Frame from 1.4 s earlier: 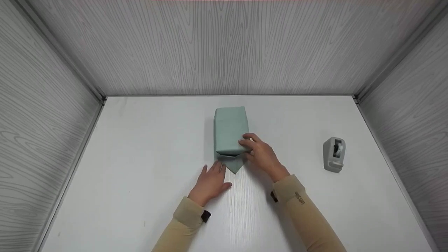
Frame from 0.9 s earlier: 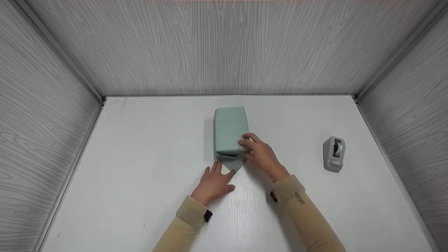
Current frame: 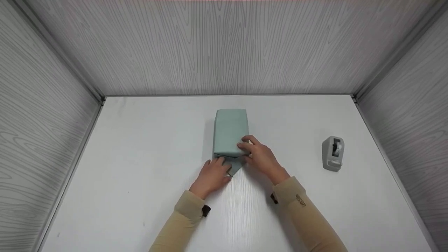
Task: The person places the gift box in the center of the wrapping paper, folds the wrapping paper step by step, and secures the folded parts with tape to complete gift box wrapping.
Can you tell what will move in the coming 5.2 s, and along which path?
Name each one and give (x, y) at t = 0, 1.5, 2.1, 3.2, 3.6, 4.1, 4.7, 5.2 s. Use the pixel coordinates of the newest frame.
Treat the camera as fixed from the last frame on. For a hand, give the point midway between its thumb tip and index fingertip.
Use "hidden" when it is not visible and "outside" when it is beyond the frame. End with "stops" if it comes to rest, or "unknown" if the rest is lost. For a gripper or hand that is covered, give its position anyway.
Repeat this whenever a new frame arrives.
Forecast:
left hand: (227, 169) (229, 161) (228, 159) (230, 155) (230, 155) (220, 149) stops

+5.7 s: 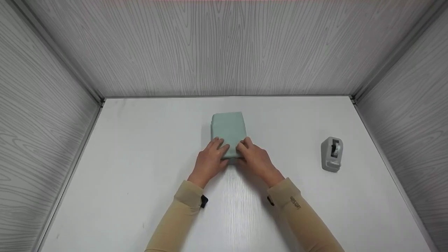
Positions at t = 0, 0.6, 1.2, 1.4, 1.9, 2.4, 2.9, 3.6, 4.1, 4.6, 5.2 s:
right hand: (234, 151) (234, 152) (234, 151) (237, 153) (271, 155) (317, 148) (330, 156) (333, 156) (334, 155) (334, 155) (331, 160)

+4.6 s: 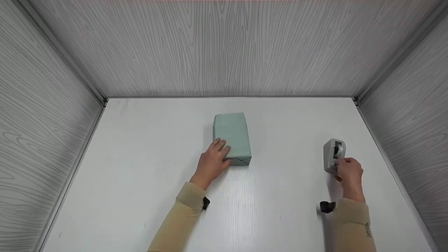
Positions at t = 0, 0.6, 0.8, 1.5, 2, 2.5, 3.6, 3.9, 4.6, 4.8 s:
piece of clear tape: hidden (335, 167) (335, 168) (336, 173) (336, 174) (336, 171) (310, 171) (277, 175) (238, 168) (236, 163)
right hand: (337, 156) (334, 161) (334, 163) (335, 169) (336, 168) (335, 169) (305, 167) (274, 171) (235, 168) (232, 164)

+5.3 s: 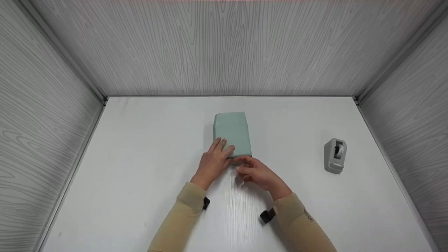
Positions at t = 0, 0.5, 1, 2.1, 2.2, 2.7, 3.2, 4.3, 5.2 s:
gift box in mint-green wrapping paper: (232, 137) (232, 136) (232, 137) (232, 137) (232, 137) (232, 137) (233, 137) (232, 138) (242, 144)
left hand: (229, 150) (231, 150) (229, 150) (228, 149) (228, 149) (228, 150) (228, 149) (216, 135) (221, 145)
right hand: (232, 162) (232, 162) (233, 162) (234, 160) (234, 160) (233, 163) (246, 159) (245, 136) (254, 147)

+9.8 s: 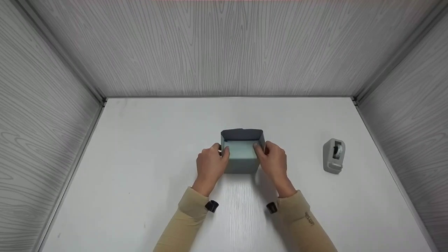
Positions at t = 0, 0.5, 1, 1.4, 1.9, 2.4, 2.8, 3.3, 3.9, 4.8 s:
right hand: (256, 146) (258, 150) (259, 150) (260, 146) (258, 143) (257, 136) (257, 132) (258, 131) (260, 142) (255, 151)

